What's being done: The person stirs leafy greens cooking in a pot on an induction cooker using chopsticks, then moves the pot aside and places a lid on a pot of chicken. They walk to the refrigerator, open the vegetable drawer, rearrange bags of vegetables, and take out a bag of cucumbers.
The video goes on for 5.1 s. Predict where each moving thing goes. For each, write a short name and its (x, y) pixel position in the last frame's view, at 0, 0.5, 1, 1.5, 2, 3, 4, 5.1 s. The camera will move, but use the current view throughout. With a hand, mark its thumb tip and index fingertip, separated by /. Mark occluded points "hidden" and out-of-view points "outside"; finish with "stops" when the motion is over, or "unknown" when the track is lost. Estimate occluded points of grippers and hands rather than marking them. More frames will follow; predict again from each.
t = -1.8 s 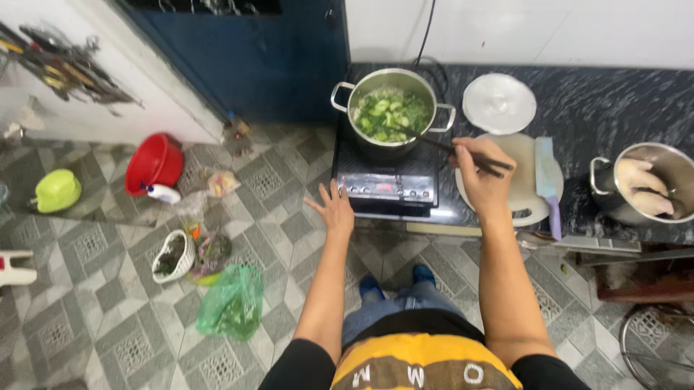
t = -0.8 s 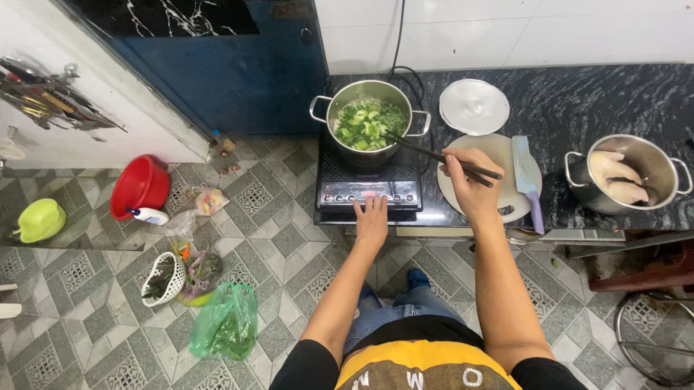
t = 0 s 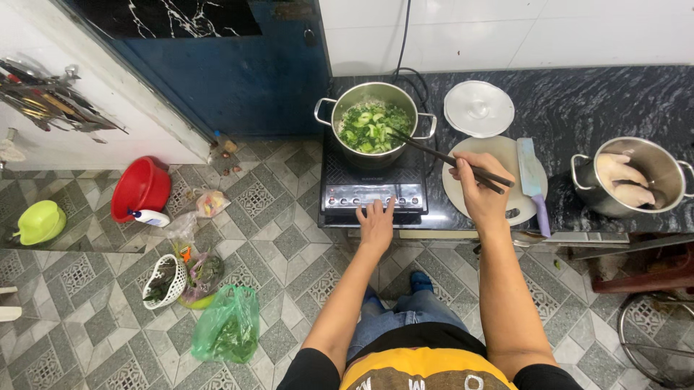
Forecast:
pair of long black chopsticks: (450, 160) (437, 145) (403, 128) (389, 107) (426, 93) (366, 93) (420, 94) (448, 161)
left hand: (390, 216)/(393, 193) (358, 157)/(353, 140) (329, 127)/(319, 110) (333, 112)/(324, 95) (312, 101)/(300, 85) (318, 83)/(310, 67) (323, 99)/(317, 83) (319, 105)/(317, 91)
right hand: (461, 160)/(459, 156) (437, 148)/(437, 141) (409, 132)/(407, 129) (387, 111)/(387, 104) (431, 68)/(429, 80) (360, 79)/(363, 87) (420, 86)/(423, 89) (465, 164)/(463, 159)

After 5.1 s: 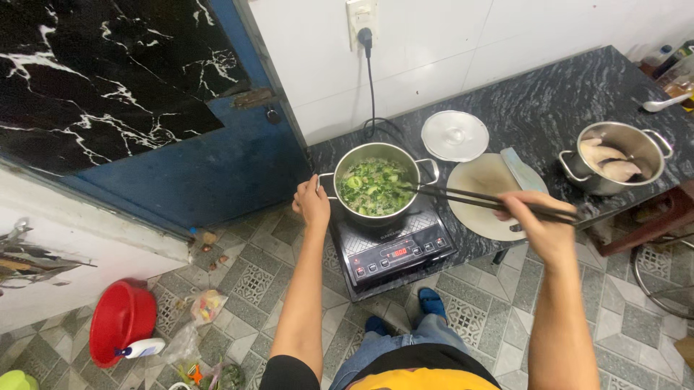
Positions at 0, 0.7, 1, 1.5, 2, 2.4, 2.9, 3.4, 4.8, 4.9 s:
steel pot of leafy greens: (376, 182) (374, 184) (375, 184) (373, 185) (407, 183) (559, 162) outside (673, 54) (638, 50) (638, 50)
pair of long black chopsticks: (490, 202) (497, 231) (558, 213) (465, 186) (490, 228) (646, 220) outside outside (663, 46) (642, 61)
left hand: (323, 182)/(317, 169) (327, 183)/(326, 173) (321, 182)/(310, 171) (320, 177)/(322, 178) (351, 180)/(354, 180) (479, 157)/(479, 157) (627, 75)/(627, 77) (634, 43)/(634, 42) (637, 45)/(614, 37) (640, 52)/(617, 45)
right hand: (509, 200)/(504, 196) (501, 241)/(496, 232) (585, 211)/(567, 216) (434, 166)/(440, 177) (460, 174)/(462, 179) (662, 158)/(656, 161) outside outside outside (693, 71)/outside

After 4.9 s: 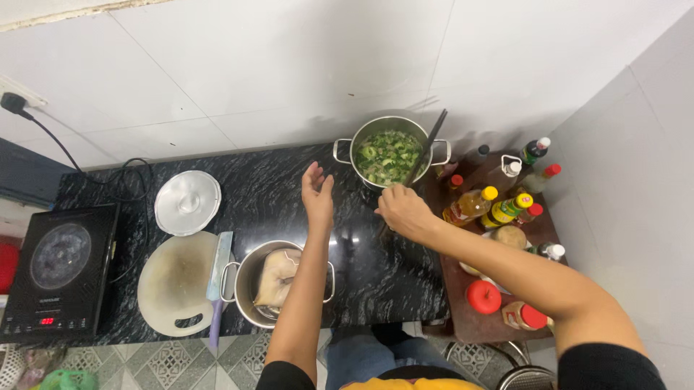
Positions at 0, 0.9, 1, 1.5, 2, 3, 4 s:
pair of long black chopsticks: (420, 160) (430, 141) (425, 148) (418, 161) (418, 161) hidden hidden
steel pot of chicken: (275, 284) (275, 284) (275, 284) (275, 284) (275, 284) (69, 269) outside
left hand: (333, 172)/(315, 155) (301, 197)/(281, 176) (291, 202)/(273, 181) (290, 223)/(278, 198) (209, 263)/(209, 251) (14, 268)/(29, 268) outside
right hand: (378, 212)/(392, 202) (351, 175)/(352, 169) (349, 180)/(345, 167) (392, 202)/(391, 184) (297, 247)/(320, 242) (123, 233)/(136, 231) outside/(5, 247)

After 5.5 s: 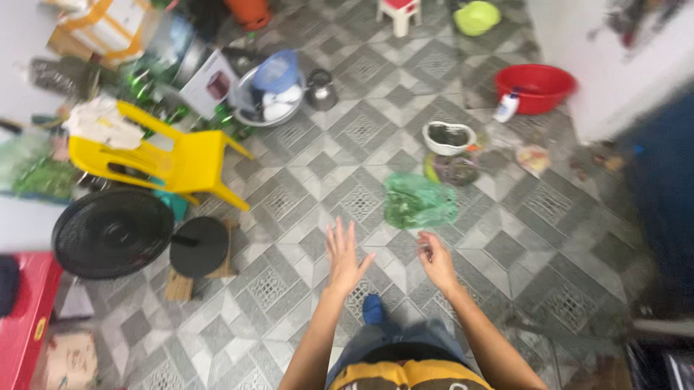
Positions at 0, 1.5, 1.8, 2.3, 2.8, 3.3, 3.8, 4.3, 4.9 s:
glass lid with steel knob: hidden hidden hidden hidden outside outside outside outside (374, 4)
left hand: (378, 252)/(350, 217) outside outside outside outside outside outside outside outside
right hand: (418, 244)/(417, 223) (421, 4)/outside outside outside outside outside outside outside (375, 5)/outside

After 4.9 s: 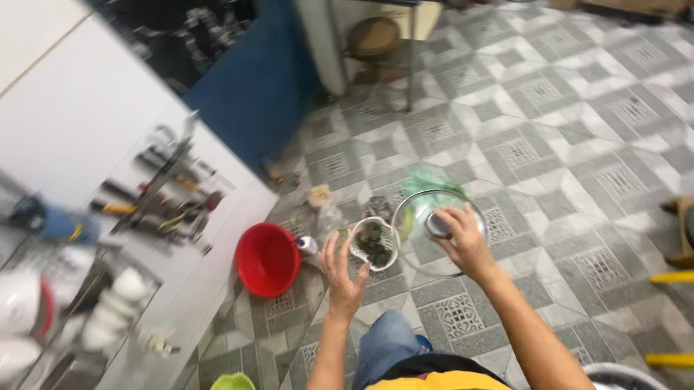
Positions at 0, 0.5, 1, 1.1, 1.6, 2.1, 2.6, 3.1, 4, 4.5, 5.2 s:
glass lid with steel knob: (439, 232) (547, 141) (565, 28) (561, 8) outside outside outside stops
left hand: (368, 263)/(350, 237) (453, 136)/(434, 110) (512, 37)/(494, 11) (511, 26)/(493, 3) outside outside outside outside outside outside outside
right hand: (434, 239)/(437, 212) (544, 145)/(558, 115) (564, 29)/(575, 1) (560, 12)/outside outside outside outside outside outside outside outside

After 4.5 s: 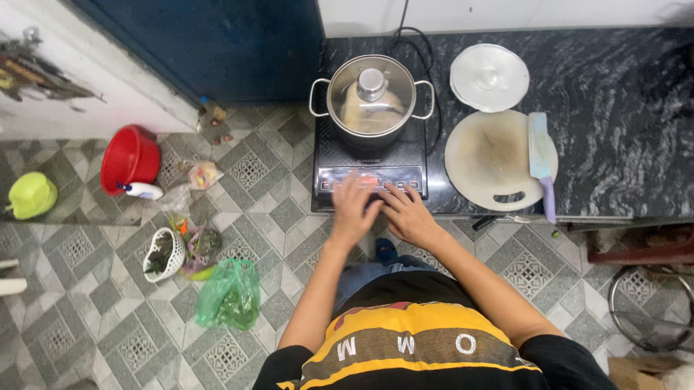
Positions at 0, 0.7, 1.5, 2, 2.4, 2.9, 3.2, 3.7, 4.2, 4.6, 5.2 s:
left hand: (379, 205)/(374, 184) (400, 265)/(402, 250) (423, 239)/(403, 201) (356, 251)/(331, 221) (372, 249)/(350, 214) (378, 264)/(364, 229) (397, 274)/(400, 253) outside outside outside outside
right hand: (390, 223)/(384, 207) (379, 260)/(372, 235) (416, 234)/(424, 201) (391, 199)/(382, 166) (392, 196)/(384, 169) (384, 210)/(390, 176) (373, 272)/(374, 246) outside outside outside outside

